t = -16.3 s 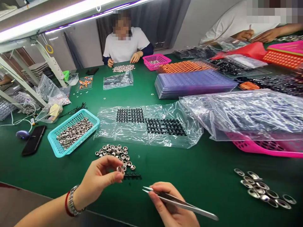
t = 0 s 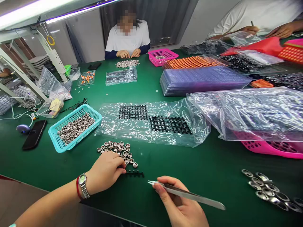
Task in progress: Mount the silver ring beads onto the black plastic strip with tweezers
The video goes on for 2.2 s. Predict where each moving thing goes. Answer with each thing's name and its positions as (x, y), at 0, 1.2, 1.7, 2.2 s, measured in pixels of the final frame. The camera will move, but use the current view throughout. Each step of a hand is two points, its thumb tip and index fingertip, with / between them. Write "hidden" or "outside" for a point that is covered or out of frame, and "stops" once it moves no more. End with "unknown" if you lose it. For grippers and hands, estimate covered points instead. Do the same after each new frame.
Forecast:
metal tweezers with white tips: (187, 195) (171, 184) (162, 194) (173, 184)
black plastic strip: (129, 173) (134, 178) (134, 178) (133, 175)
left hand: (123, 167)/(123, 170) (125, 190)/(133, 196) (125, 190)/(133, 195) (124, 185)/(133, 191)
right hand: (152, 183)/(153, 185) (146, 172)/(147, 179) (144, 178)/(140, 178) (145, 173)/(146, 178)

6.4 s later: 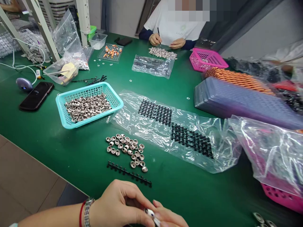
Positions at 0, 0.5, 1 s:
left hand: outside/(159, 214) outside/(159, 215) (95, 121)/(99, 110)

